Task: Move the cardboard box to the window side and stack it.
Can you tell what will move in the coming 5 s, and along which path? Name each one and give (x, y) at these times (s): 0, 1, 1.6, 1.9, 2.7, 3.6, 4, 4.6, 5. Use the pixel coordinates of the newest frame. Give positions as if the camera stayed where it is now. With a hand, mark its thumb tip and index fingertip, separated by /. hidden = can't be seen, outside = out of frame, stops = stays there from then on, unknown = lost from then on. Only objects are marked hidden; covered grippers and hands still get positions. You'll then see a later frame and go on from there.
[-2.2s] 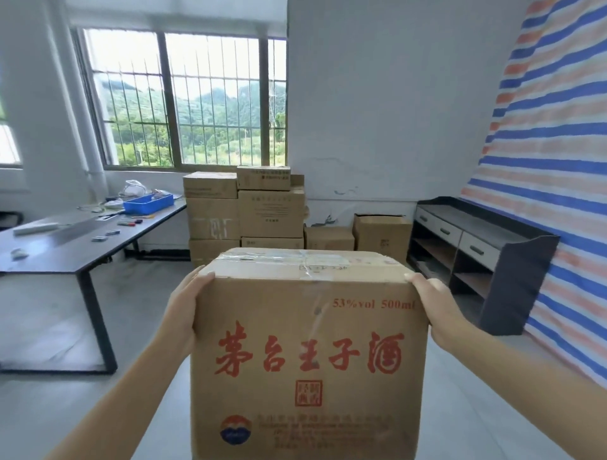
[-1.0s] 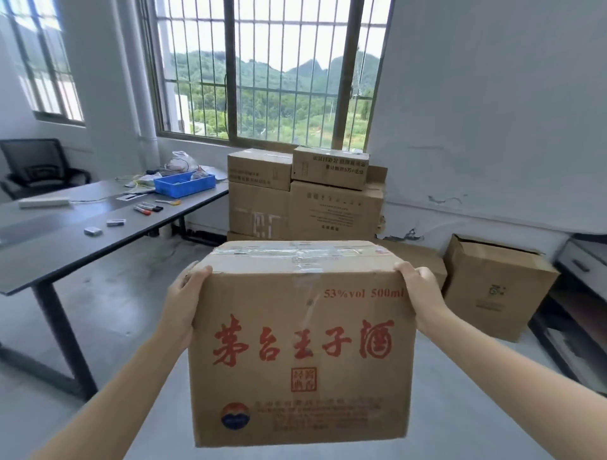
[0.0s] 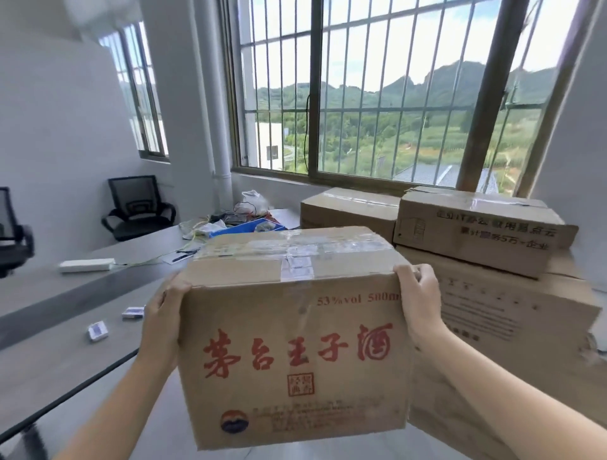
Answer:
cardboard liquor box with red Chinese lettering: (296, 340) (333, 164) (353, 159) (355, 163) (345, 160) hidden hidden hidden hidden
left hand: (190, 283)/(199, 264) (292, 145)/(293, 138) (322, 145)/(323, 140) (332, 141)/(334, 137) (364, 166)/(366, 158) (432, 368)/(444, 379) outside outside unknown
right hand: (398, 265)/(401, 276) (385, 144)/(387, 150) (395, 146)/(397, 149) (398, 143)/(403, 149) (387, 172)/(394, 165) (409, 406)/(413, 433) outside outside unknown

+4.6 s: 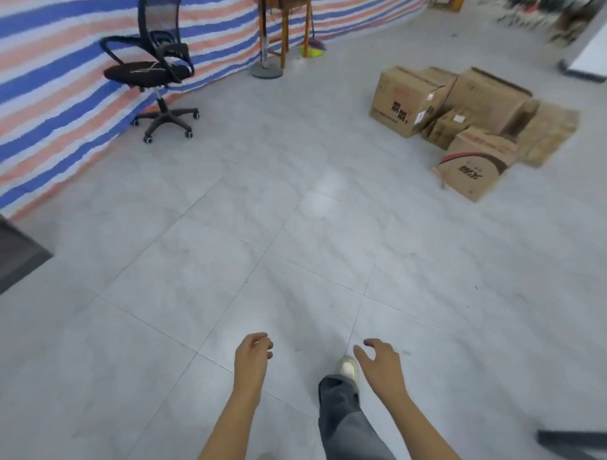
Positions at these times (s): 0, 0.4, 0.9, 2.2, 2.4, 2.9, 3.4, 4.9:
left hand: (266, 340)/(270, 334) (336, 215)/(342, 215) (362, 161)/(364, 163) (365, 72)/(367, 74) (362, 66)/(363, 68) (363, 51)/(365, 50) (380, 40)/(382, 39) (398, 54)/(397, 56)
right hand: (356, 344)/(363, 338) (414, 211)/(416, 212) (420, 181)/(420, 186) (399, 80)/(398, 86) (398, 73)/(398, 78) (395, 60)/(396, 65) (414, 46)/(414, 51) (436, 71)/(436, 77)

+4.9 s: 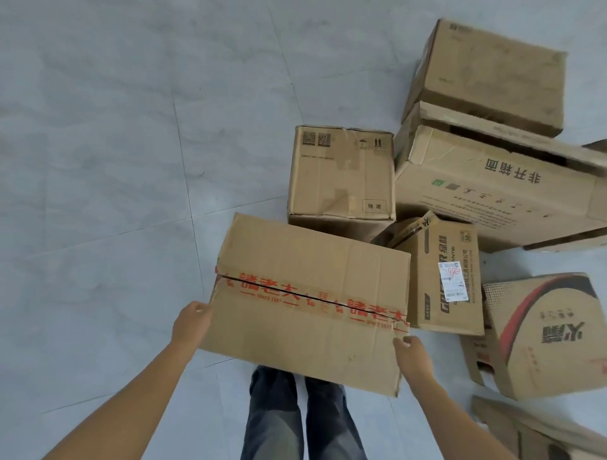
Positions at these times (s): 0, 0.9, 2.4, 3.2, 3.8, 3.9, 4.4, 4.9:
wide cardboard box with red-printed tape: (308, 302) (308, 310) outside hidden hidden hidden hidden hidden
left hand: (206, 311)/(211, 313) (222, 264)/(224, 272) unknown
right hand: (396, 338)/(401, 338) (406, 306)/(401, 314) outside unknown

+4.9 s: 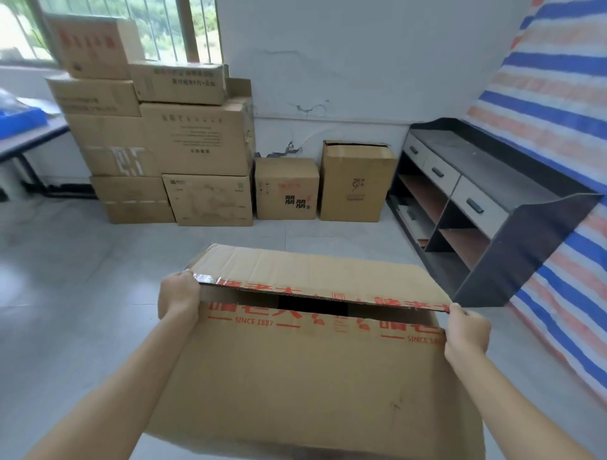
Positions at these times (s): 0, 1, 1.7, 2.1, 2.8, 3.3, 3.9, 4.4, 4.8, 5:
wide cardboard box with red-printed tape: (320, 349) (288, 160) (306, 110) (303, 100) (292, 96) (294, 109) (288, 110) stops
left hand: (186, 281)/(191, 287) (222, 148)/(226, 149) (249, 95)/(252, 94) (252, 86)/(254, 85) (249, 86)/(252, 86) (256, 100)/(259, 104) (264, 112)/(261, 110) (285, 111)/(284, 109) (312, 119)/(314, 121) (322, 133)/(325, 137)
right hand: (460, 307)/(447, 319) (357, 155)/(355, 165) (353, 99)/(350, 104) (347, 85)/(346, 91) (329, 87)/(327, 89) (327, 106)/(326, 110) (320, 112)/(323, 112) (313, 123)/(319, 122) (327, 136)/(335, 139) (334, 144)/(341, 150)

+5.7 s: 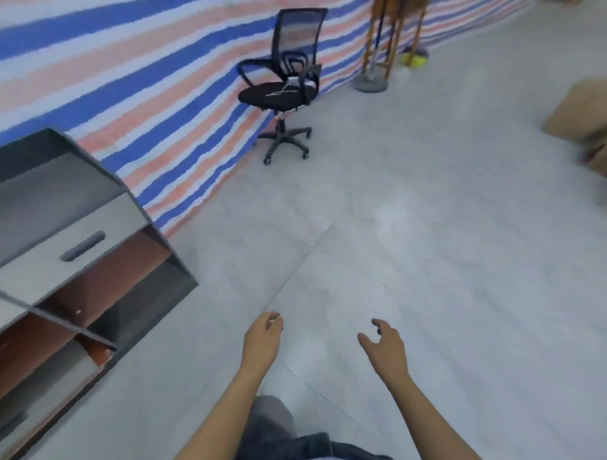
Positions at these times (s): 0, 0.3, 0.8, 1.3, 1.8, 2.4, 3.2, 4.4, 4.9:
left hand: (277, 318)/(282, 316) (321, 260)/(325, 263) (384, 181)/(388, 182) (482, 155)/(485, 160) (500, 132)/(507, 132) (533, 103)/(537, 103) (585, 79)/(591, 77) outside outside
right hand: (359, 333)/(372, 320) (395, 295)/(406, 293) (445, 219)/(454, 224) (559, 172)/(566, 178) (571, 152)/(574, 159) (585, 118)/(587, 126) outside outside outside

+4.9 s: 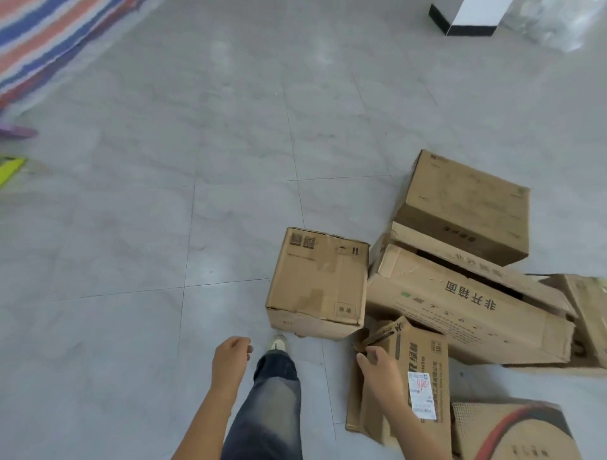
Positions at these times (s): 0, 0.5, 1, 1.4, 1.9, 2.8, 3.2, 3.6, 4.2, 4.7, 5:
tall cardboard box with QR codes: (319, 282) (319, 282) (318, 298) (311, 296) (258, 217) hidden hidden hidden hidden hidden hidden
left hand: (247, 344)/(254, 348) (264, 233)/(269, 238) (294, 239)/(286, 239) (290, 231)/(280, 234) (200, 196)/(188, 191) unknown
right hand: (359, 355)/(366, 345) (351, 256)/(358, 254) (349, 250)/(368, 243) (336, 242)/(358, 242) (303, 142)/(305, 150) unknown

